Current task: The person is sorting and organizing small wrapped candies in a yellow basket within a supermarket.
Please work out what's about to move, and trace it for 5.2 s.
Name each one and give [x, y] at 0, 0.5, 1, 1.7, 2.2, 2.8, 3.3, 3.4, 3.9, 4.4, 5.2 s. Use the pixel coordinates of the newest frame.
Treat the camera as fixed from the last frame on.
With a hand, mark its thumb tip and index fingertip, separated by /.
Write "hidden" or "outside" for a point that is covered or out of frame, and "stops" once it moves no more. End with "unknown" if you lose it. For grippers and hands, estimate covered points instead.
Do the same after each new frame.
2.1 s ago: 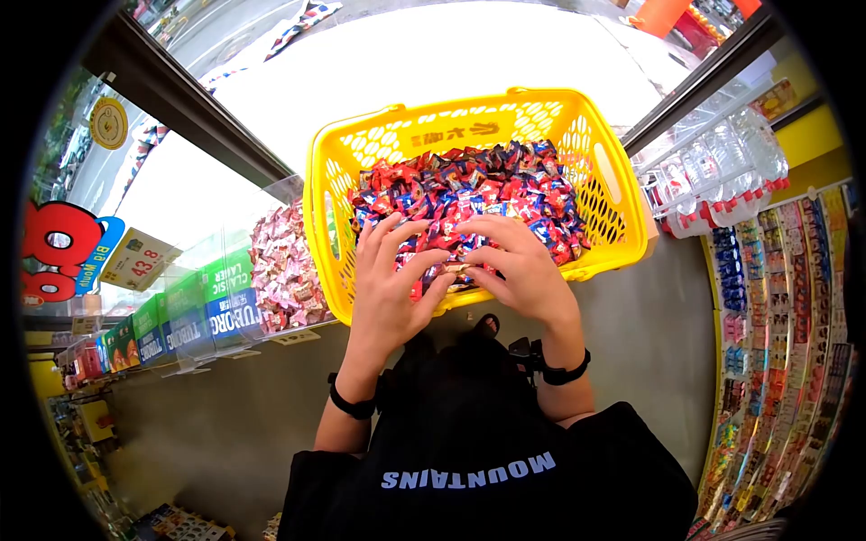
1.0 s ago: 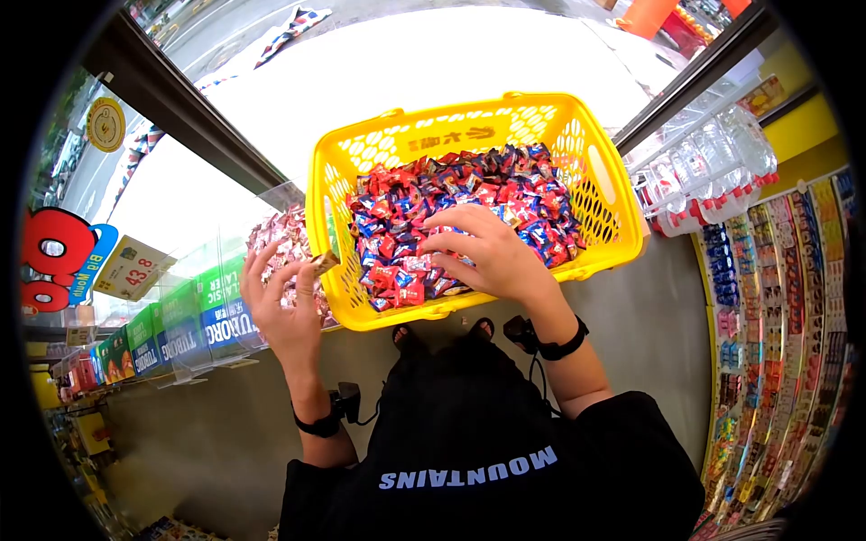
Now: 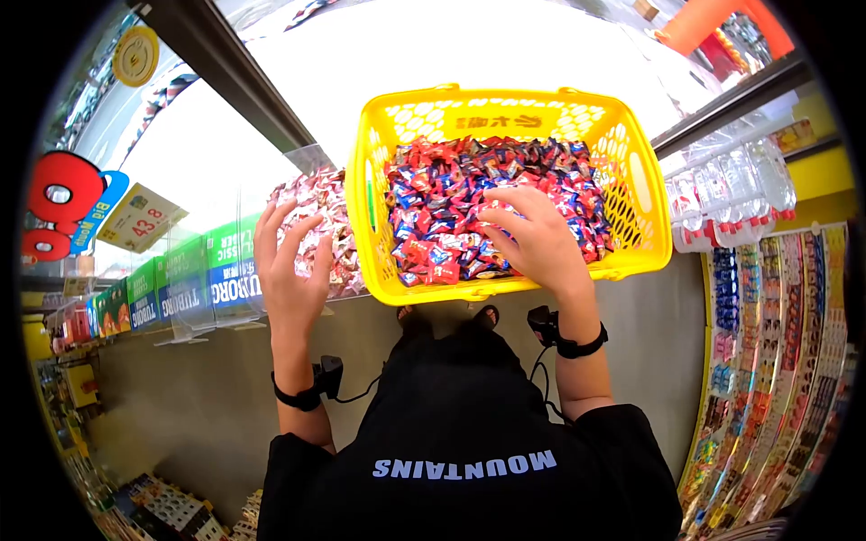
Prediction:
pink wrapped candy: hidden hidden hidden hidden hidden hidden hidden hidden [511, 196] [556, 230] [496, 288]
left hand: [321, 240]/[318, 221] [570, 122]/[594, 97] [497, 181]/[503, 165] [486, 229]/[526, 182] [508, 265]/[504, 217] [503, 202]/[518, 185] [496, 204]/[494, 191] [501, 193]/[498, 177] [498, 196]/[500, 191] [539, 226]/[539, 219] [485, 301]/[480, 277]
right hand: [488, 229]/[487, 217] [607, 220]/[612, 207] [607, 219]/[613, 210] [606, 218]/[612, 212] [605, 219]/[611, 210] [606, 218]/[612, 211] [607, 216]/[614, 212] [608, 215]/[614, 212] [608, 215]/[614, 212] [595, 237]/[606, 217] [512, 294]/[508, 282]

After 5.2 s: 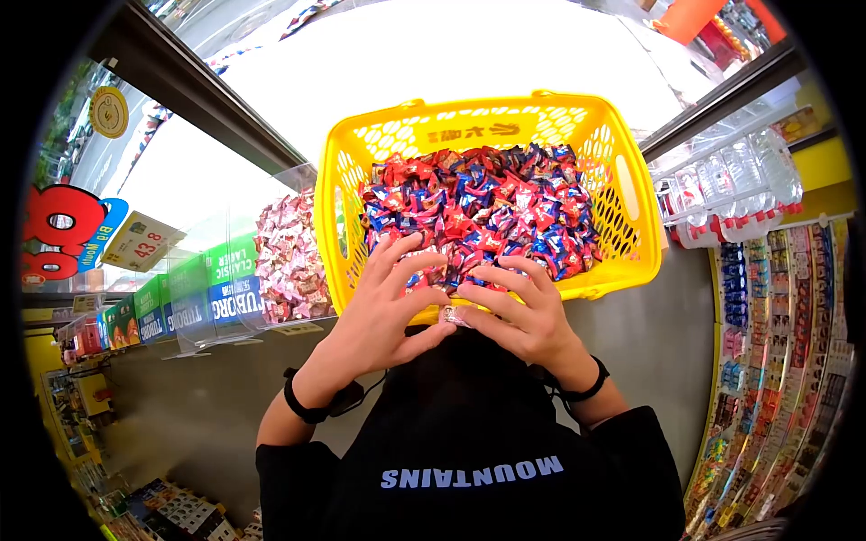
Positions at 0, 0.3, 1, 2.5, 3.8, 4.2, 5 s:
pink wrapped candy: [456, 315] [414, 319] hidden hidden hidden hidden hidden
left hand: [446, 328]/[440, 304] [401, 327]/[392, 305] [314, 276]/[302, 265] [312, 278]/[301, 267] [310, 276]/[300, 266] [310, 276]/[300, 266] [301, 276]/[287, 265]
right hand: [473, 321]/[467, 310] [452, 319]/[441, 310] [478, 226]/[477, 222] [514, 237]/[481, 200] [506, 219]/[479, 211] [464, 186]/[465, 174] [497, 250]/[496, 235]

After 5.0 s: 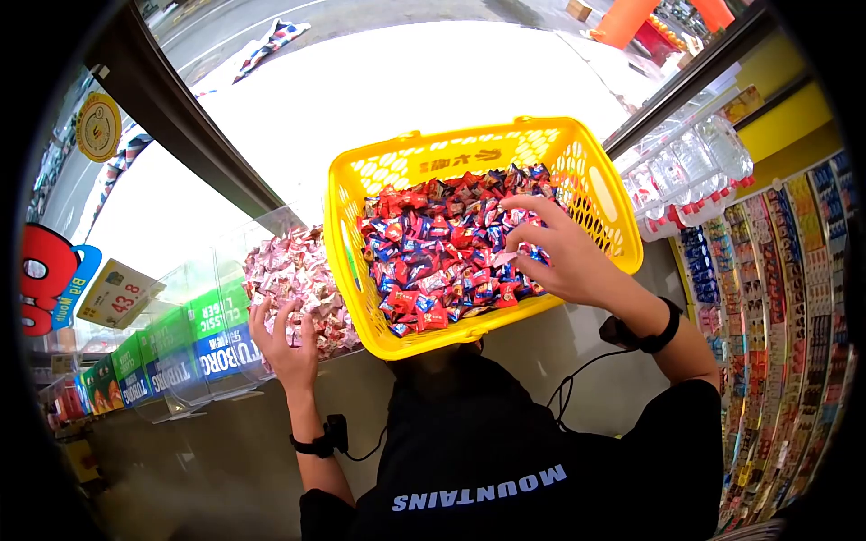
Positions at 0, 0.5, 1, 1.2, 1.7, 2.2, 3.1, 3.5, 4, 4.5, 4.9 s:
pink wrapped candy: [503, 258] [453, 339] [379, 324] [318, 315] hidden hidden hidden hidden hidden hidden hidden
pink wrapped candy: hidden hidden hidden hidden hidden hidden [445, 376] [466, 370] [453, 344] [426, 337] hidden
left hand: [307, 317]/[291, 306] [431, 334]/[448, 318] [370, 328]/[370, 317] [310, 323]/[305, 318] [318, 317]/[313, 321] [316, 317]/[311, 316] [431, 365]/[454, 346] [449, 369]/[452, 357] [440, 350]/[438, 345] [413, 342]/[414, 331] [316, 321]/[309, 323]
right hand: [516, 261]/[514, 248] [465, 336]/[459, 323] [489, 278]/[484, 262] [486, 223]/[483, 217] [473, 204]/[479, 196] [475, 205]/[480, 200] [454, 372]/[451, 371] [477, 370]/[471, 369] [464, 348]/[465, 331] [456, 339]/[453, 325] [453, 334]/[454, 315]

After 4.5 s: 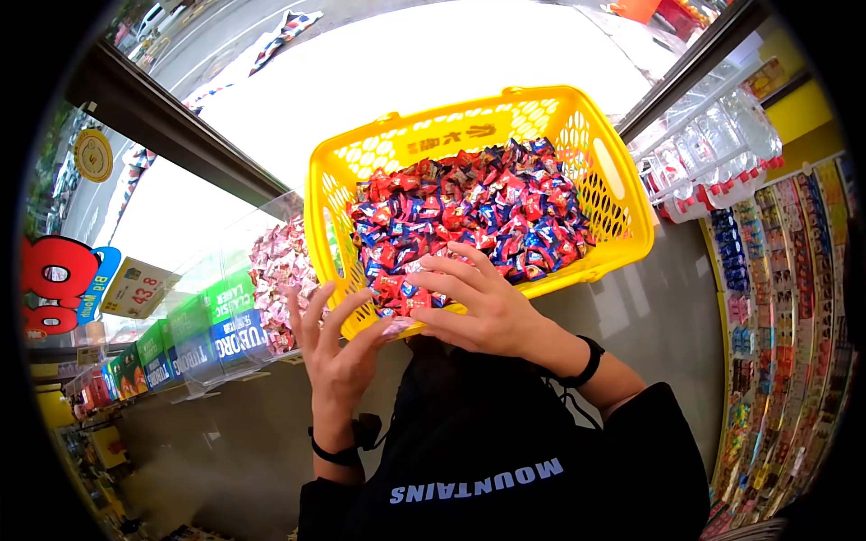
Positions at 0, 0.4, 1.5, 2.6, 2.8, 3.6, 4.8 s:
left hand: [386, 329]/[383, 318] [312, 306]/[306, 307] [329, 292]/[310, 265] [335, 299]/[310, 275] stops
right hand: [428, 328]/[420, 314] [427, 322]/[425, 302] [431, 321]/[423, 306] [457, 290]/[417, 288] [487, 248]/[448, 245] [481, 244]/[436, 219] [472, 233]/[434, 214]

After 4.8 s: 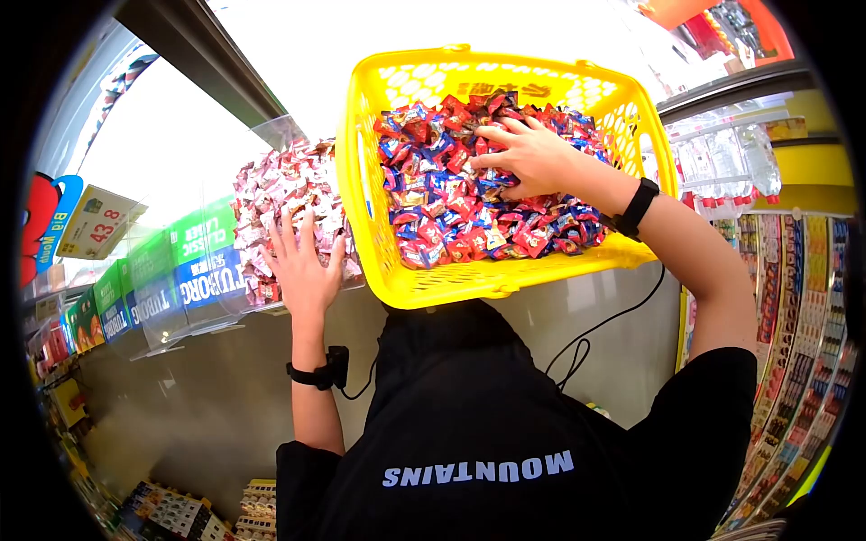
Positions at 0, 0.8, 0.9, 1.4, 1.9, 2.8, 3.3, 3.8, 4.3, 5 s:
right hand: [508, 193]/[471, 164] [565, 215]/[544, 184] [569, 225]/[547, 191] [486, 175]/[466, 121] [484, 246]/[449, 220] [477, 169]/[444, 135] [489, 246]/[449, 215] [499, 240]/[448, 228] [427, 219]/[388, 176] [508, 242]/[457, 221]

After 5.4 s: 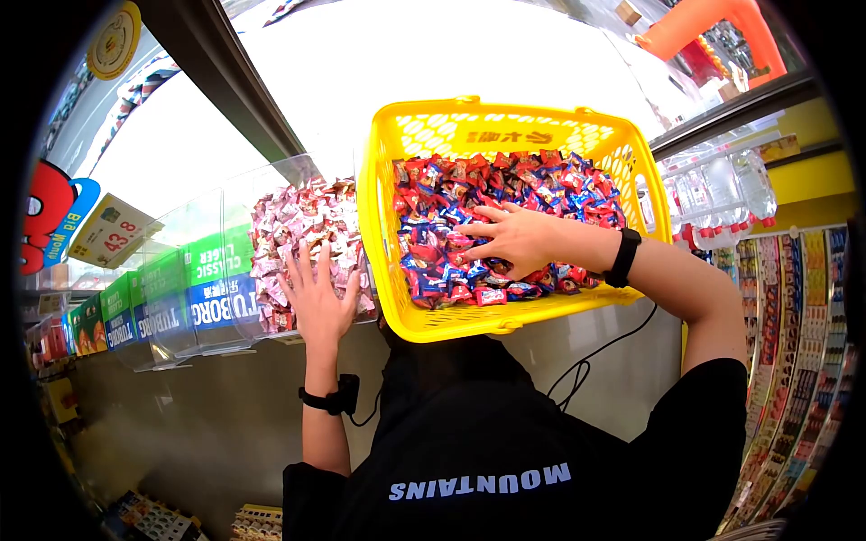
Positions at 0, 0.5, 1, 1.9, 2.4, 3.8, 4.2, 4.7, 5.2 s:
left hand: [354, 275]/[324, 246] [351, 276]/[324, 244] [344, 280]/[322, 245] [580, 197]/[616, 138] [617, 278]/[628, 249] [584, 242]/[591, 203] [551, 255]/[549, 219] [530, 272]/[523, 238] [535, 279]/[526, 239]
right hand: [507, 274]/[459, 261] [513, 265]/[471, 229] [603, 256]/[604, 213] [639, 234]/[654, 204] [648, 233]/[665, 201] [675, 232]/[686, 201] [678, 234]/[688, 202] [673, 232]/[688, 201] [665, 230]/[682, 201]

